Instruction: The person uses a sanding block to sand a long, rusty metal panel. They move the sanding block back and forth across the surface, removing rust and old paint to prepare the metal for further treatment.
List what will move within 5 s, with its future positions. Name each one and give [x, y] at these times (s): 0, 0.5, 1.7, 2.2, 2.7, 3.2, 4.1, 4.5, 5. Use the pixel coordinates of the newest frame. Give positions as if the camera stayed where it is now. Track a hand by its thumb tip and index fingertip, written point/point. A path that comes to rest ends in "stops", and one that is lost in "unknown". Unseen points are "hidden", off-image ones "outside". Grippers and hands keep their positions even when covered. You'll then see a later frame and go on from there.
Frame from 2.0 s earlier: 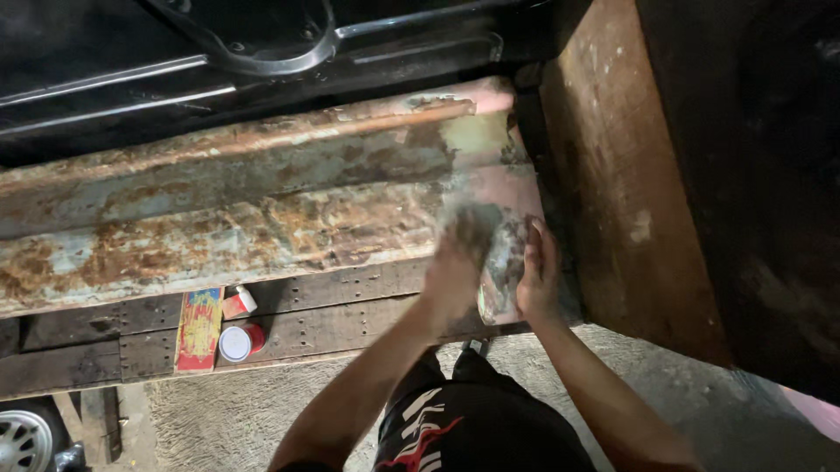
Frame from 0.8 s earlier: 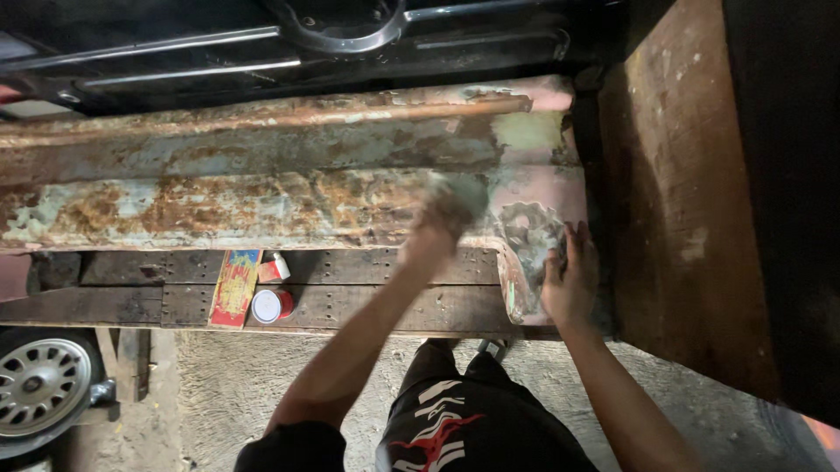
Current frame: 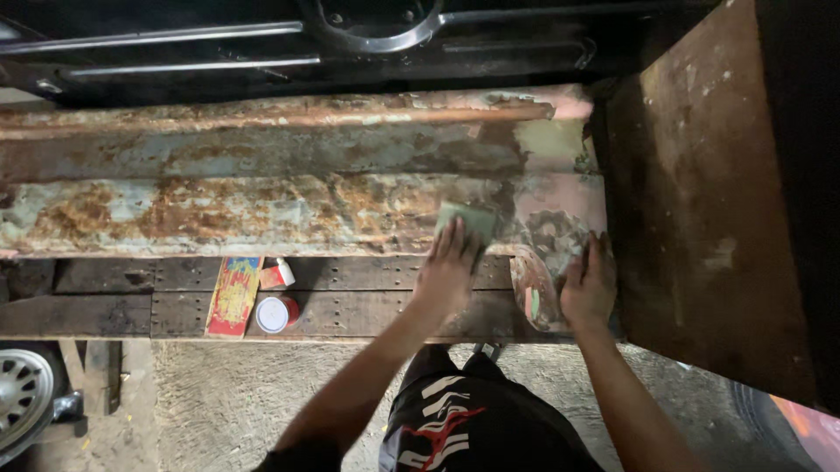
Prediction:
gray-green sanding pad: [465, 227] [480, 211] [501, 214] [492, 224] [491, 226] [490, 222] [511, 196] [524, 202] [520, 195]
left hand: [475, 260]/[475, 232] [488, 246]/[487, 220] [500, 254]/[504, 223] [480, 264]/[493, 232] [490, 256]/[494, 228] [489, 252]/[494, 227] [508, 235]/[518, 207] [524, 239]/[538, 209] [521, 231]/[531, 203]
right hand: [576, 256]/[593, 231] [556, 258]/[569, 230] [559, 255]/[572, 232] [559, 257]/[571, 232] [560, 254]/[569, 230] [556, 256]/[567, 231] [567, 254]/[575, 237] [581, 263]/[577, 238] [585, 264]/[578, 238]

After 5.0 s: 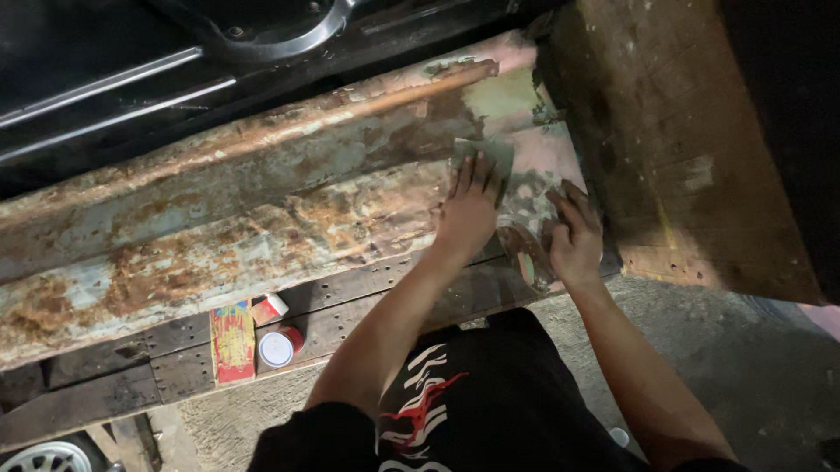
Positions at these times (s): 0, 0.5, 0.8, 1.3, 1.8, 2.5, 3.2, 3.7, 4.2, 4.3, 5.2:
gray-green sanding pad: [482, 165] [488, 167] [505, 156] [457, 145] [474, 159] [493, 172] [493, 211] [472, 187] [439, 175] [423, 171] [465, 188]
left hand: [492, 202]/[495, 169] [492, 196]/[510, 168] [521, 202]/[518, 170] [470, 173]/[467, 158] [481, 192]/[494, 166] [497, 204]/[505, 172] [469, 261]/[500, 224] [456, 229]/[476, 184] [462, 209]/[445, 172] [444, 198]/[435, 168] [462, 236]/[477, 205]
right hand: [563, 221]/[551, 196] [565, 223]/[554, 192] [566, 230]/[559, 196] [510, 262]/[515, 225] [536, 249]/[534, 211] [539, 277]/[541, 240] [534, 210]/[549, 165] [538, 202]/[531, 170] [513, 234]/[492, 197] [502, 250]/[486, 206] [536, 224]/[525, 203]

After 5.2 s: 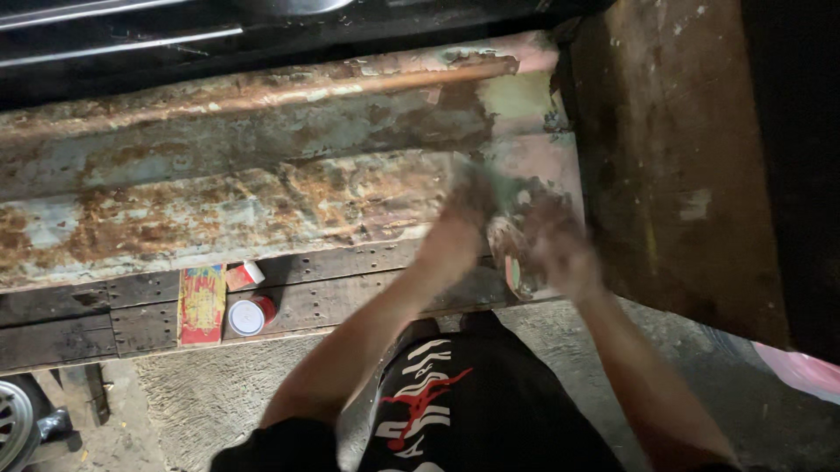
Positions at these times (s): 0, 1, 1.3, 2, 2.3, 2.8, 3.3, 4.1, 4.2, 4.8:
gray-green sanding pad: [479, 185] [484, 196] [483, 187] [491, 202] [455, 152] [483, 146] [484, 184] [472, 155] [489, 186] [487, 194]
left hand: [469, 233]/[488, 204] [473, 224]/[491, 199] [468, 226]/[480, 188] [471, 236]/[495, 207] [470, 175]/[471, 145] [491, 184]/[494, 152] [484, 214]/[491, 187] [468, 191]/[483, 169] [485, 214]/[494, 192] [468, 222]/[483, 191]
right hand: [546, 232]/[537, 209] [561, 216]/[578, 185] [522, 247]/[520, 208] [570, 192]/[583, 161] [506, 275]/[501, 233] [529, 232]/[552, 176] [534, 216]/[548, 183] [530, 246]/[526, 229] [562, 215]/[564, 188] [540, 213]/[560, 186]

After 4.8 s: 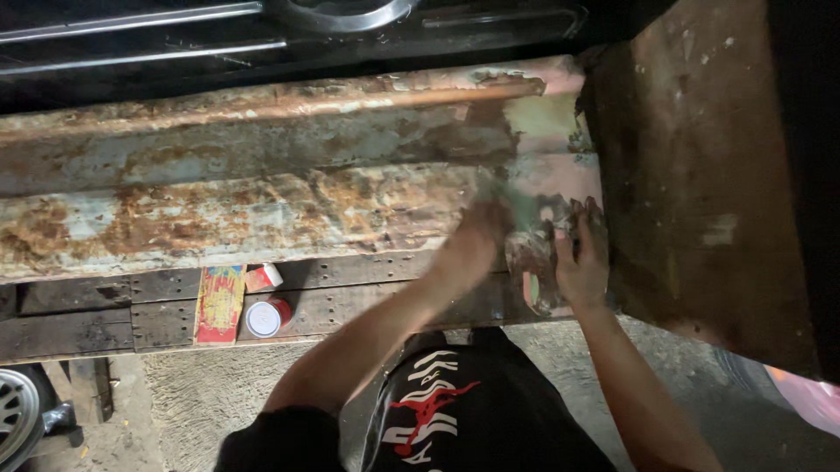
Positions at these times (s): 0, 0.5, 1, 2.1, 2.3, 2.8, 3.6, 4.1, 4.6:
gray-green sanding pad: [505, 207] [498, 181] [486, 146] [514, 199] [515, 193] [516, 182] [510, 181] [513, 181] [516, 215]
left hand: [485, 234]/[502, 204] [493, 204]/[507, 187] [494, 176]/[500, 157] [501, 243]/[516, 206] [508, 238]/[520, 200] [514, 229]/[520, 190] [513, 217]/[515, 186] [521, 214]/[517, 189] [487, 258]/[519, 224]

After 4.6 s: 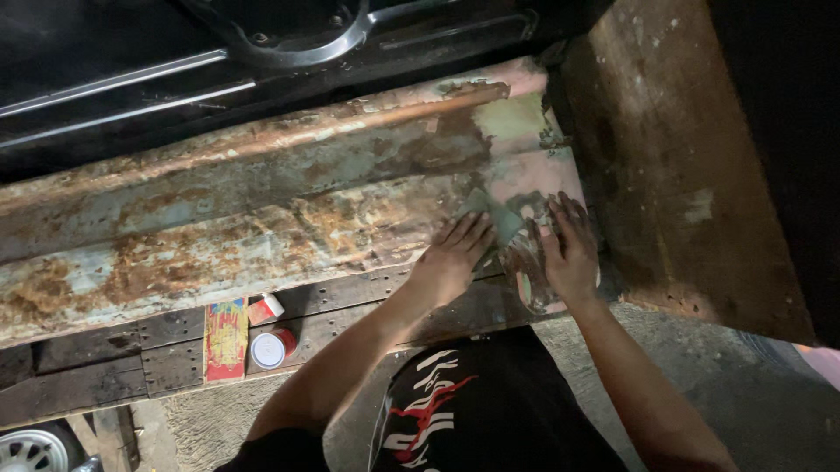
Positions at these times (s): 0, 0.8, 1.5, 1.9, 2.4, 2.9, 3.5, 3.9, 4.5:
gray-green sanding pad: [491, 218] [470, 165] [468, 158] [495, 211] [486, 197] [475, 164] [475, 162] [492, 219] [492, 221]
left hand: [468, 262]/[495, 226] [463, 200]/[487, 173] [474, 191]/[483, 164] [483, 250]/[499, 215] [476, 232]/[493, 202] [478, 186]/[491, 164] [484, 189]/[483, 162] [486, 260]/[495, 226] [489, 255]/[499, 224]

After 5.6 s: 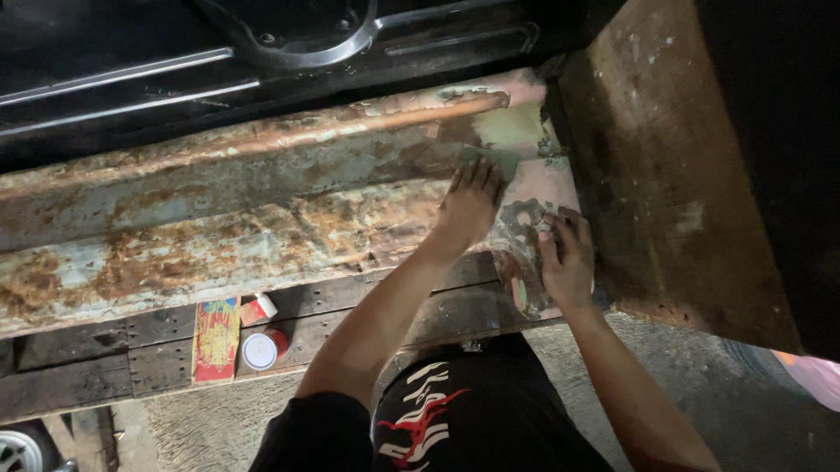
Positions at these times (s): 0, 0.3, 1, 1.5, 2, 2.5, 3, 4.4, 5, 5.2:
gray-green sanding pad: [487, 169] [483, 227] [481, 225] [492, 199] [471, 176] [468, 176] [483, 225] [474, 198] [488, 219] [470, 175]
left hand: [500, 191]/[494, 166] [491, 264]/[488, 234] [482, 264]/[486, 228] [482, 237]/[505, 211] [463, 215]/[488, 181] [458, 217]/[483, 191] [452, 258]/[487, 227] [460, 225]/[480, 203] [465, 247]/[488, 226] [478, 205]/[477, 177]

